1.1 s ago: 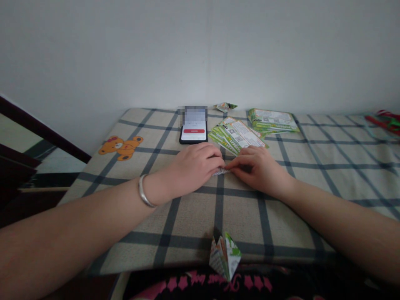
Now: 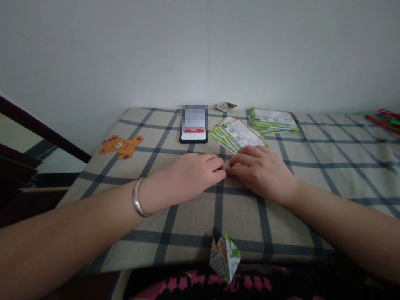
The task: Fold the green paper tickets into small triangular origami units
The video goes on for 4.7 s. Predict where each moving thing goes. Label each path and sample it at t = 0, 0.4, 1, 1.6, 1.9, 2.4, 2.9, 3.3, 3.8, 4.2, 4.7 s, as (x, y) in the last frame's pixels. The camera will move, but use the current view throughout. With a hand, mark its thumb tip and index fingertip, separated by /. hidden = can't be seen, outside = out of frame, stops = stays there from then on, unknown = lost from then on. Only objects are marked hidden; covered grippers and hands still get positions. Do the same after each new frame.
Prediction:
left hand: (215, 176)/(217, 176) (211, 175)/(217, 176) (204, 177)/(210, 178) (201, 176)/(206, 181) (210, 173)/(215, 169) (215, 169)/(219, 163) (221, 173)/(220, 165) (217, 166)/(218, 165) (222, 165)/(224, 164) (223, 165)/(223, 160) (220, 161)/(222, 162)
right hand: (233, 173)/(231, 173) (238, 170)/(232, 173) (241, 171)/(232, 174) (242, 170)/(234, 173) (237, 172)/(234, 171) (230, 169)/(226, 166) (231, 170)/(226, 168) (232, 168)/(227, 168) (235, 171)/(227, 169) (235, 172)/(232, 172) (236, 171)/(232, 168)

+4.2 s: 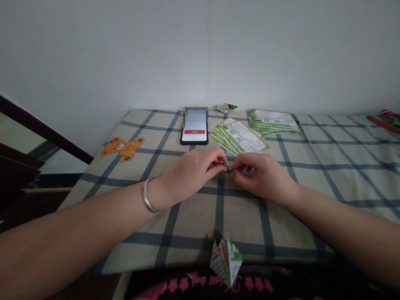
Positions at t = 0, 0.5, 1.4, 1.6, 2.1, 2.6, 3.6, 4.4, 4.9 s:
small folded green and white paper ticket: (228, 167) (229, 164) (230, 162) (229, 162) (228, 161) (230, 157) (231, 157) (229, 156) (229, 161)
left hand: (224, 167)/(224, 163) (221, 163)/(222, 164) (226, 167)/(227, 160) (227, 172)/(229, 160) (227, 170)/(230, 158) (224, 166)/(231, 154) stops
right hand: (236, 174)/(233, 174) (237, 173)/(232, 170) (233, 170)/(236, 169) (232, 171)/(237, 168) (233, 171)/(237, 169) (231, 167)/(234, 165) (233, 166)/(236, 165) (233, 162)/(237, 156) (235, 165)/(231, 163)

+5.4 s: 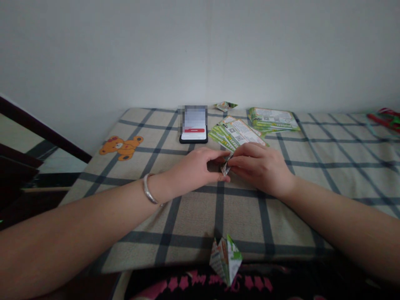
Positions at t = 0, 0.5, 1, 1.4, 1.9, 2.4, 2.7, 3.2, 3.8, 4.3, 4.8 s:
small folded green and white paper ticket: (226, 167) (224, 168) (224, 170) (224, 160) (227, 158) (223, 160) (224, 160) (224, 166) (224, 172) (224, 173) (223, 168)
left hand: (229, 180)/(232, 154) (230, 186)/(232, 156) (230, 192)/(233, 153) (226, 180)/(228, 143) (226, 176)/(232, 146) (225, 170)/(225, 149) (225, 172)/(229, 152) (220, 168)/(227, 159) (216, 170)/(227, 168) (216, 169)/(227, 172) (218, 177)/(225, 166)
right hand: (231, 168)/(229, 166) (231, 173)/(226, 171) (232, 174)/(227, 172) (232, 163)/(232, 157) (230, 164)/(229, 157) (226, 166)/(226, 158) (227, 167)/(227, 158) (230, 167)/(227, 165) (233, 170)/(227, 168) (236, 171)/(227, 171) (237, 165)/(230, 164)

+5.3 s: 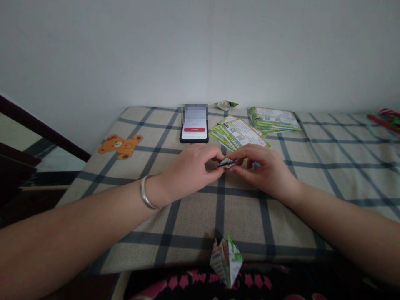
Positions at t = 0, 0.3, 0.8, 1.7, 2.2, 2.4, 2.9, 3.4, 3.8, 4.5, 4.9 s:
small folded green and white paper ticket: (226, 163) (226, 163) (226, 164) (228, 162) (228, 159) (227, 158) (230, 156) (225, 160) (228, 155) (227, 162) (230, 162)
left hand: (223, 168)/(222, 164) (221, 167)/(220, 166) (225, 167)/(224, 165) (227, 167)/(222, 170) (227, 170)/(217, 170) (224, 167)/(214, 170) (225, 164)/(217, 167) (221, 165)/(214, 168) (226, 162)/(218, 164) (218, 163)/(215, 168) (222, 163)/(223, 165)
right hand: (232, 168)/(226, 162) (231, 168)/(227, 164) (232, 165)/(231, 165) (230, 165)/(231, 165) (233, 160)/(235, 160) (231, 163)/(231, 160) (231, 161)/(238, 165) (231, 164)/(230, 162) (235, 156)/(238, 159) (231, 167)/(229, 163) (232, 166)/(231, 165)

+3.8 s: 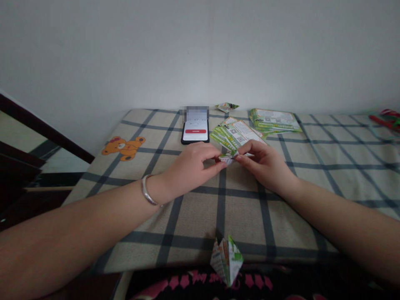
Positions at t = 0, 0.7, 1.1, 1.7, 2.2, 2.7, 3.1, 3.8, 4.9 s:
small folded green and white paper ticket: (228, 157) (228, 163) (230, 163) (227, 164) (227, 165) (227, 162) (226, 163) (230, 165) (231, 167)
left hand: (226, 163)/(219, 165) (218, 164)/(216, 169) (223, 165)/(223, 166) (228, 167)/(224, 169) (227, 169)/(223, 172) (219, 162)/(220, 164) (212, 161)/(218, 160) (217, 163)/(220, 159) (222, 167)/(227, 165)
right hand: (235, 158)/(238, 160) (231, 168)/(229, 165) (232, 167)/(231, 166) (231, 168)/(229, 168) (233, 170)/(229, 172) (238, 169)/(235, 168) (238, 166)/(238, 166) (246, 165)/(232, 163) (235, 169)/(234, 168)

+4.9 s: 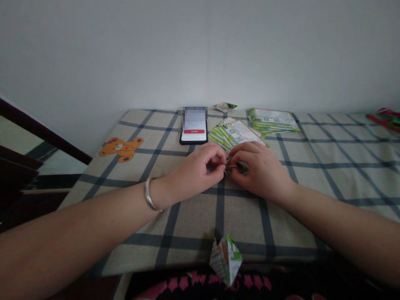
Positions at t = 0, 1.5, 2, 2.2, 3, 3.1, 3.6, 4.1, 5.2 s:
left hand: (220, 167)/(225, 166) (215, 165)/(221, 159) (217, 167)/(223, 162) (217, 167)/(223, 163) (213, 164)/(225, 166) (213, 165)/(223, 168) (216, 168)/(218, 166) (218, 169)/(214, 164) (221, 171)/(211, 170)

